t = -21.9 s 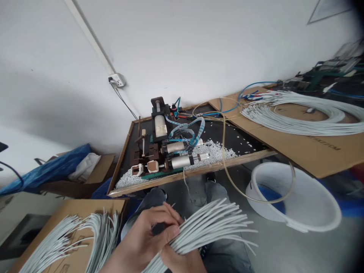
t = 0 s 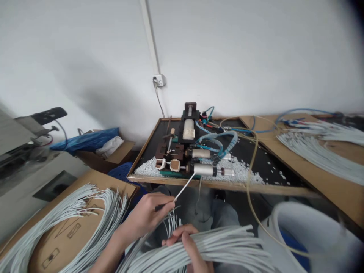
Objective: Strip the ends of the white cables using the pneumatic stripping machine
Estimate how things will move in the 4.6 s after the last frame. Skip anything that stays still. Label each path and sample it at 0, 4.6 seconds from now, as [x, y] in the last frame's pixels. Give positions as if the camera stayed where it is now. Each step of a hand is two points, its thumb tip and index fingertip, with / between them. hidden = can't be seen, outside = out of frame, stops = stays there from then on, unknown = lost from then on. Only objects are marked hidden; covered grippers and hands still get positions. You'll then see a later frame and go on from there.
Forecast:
left hand: [171, 206]/[177, 202] [166, 178]/[167, 184]

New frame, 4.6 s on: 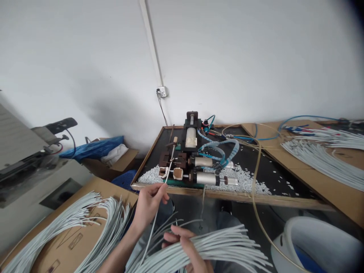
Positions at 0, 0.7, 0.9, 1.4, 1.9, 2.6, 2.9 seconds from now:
bundle of white cables: [191, 252] [192, 248] [192, 249] [192, 254] [192, 261] [200, 252] [197, 246]

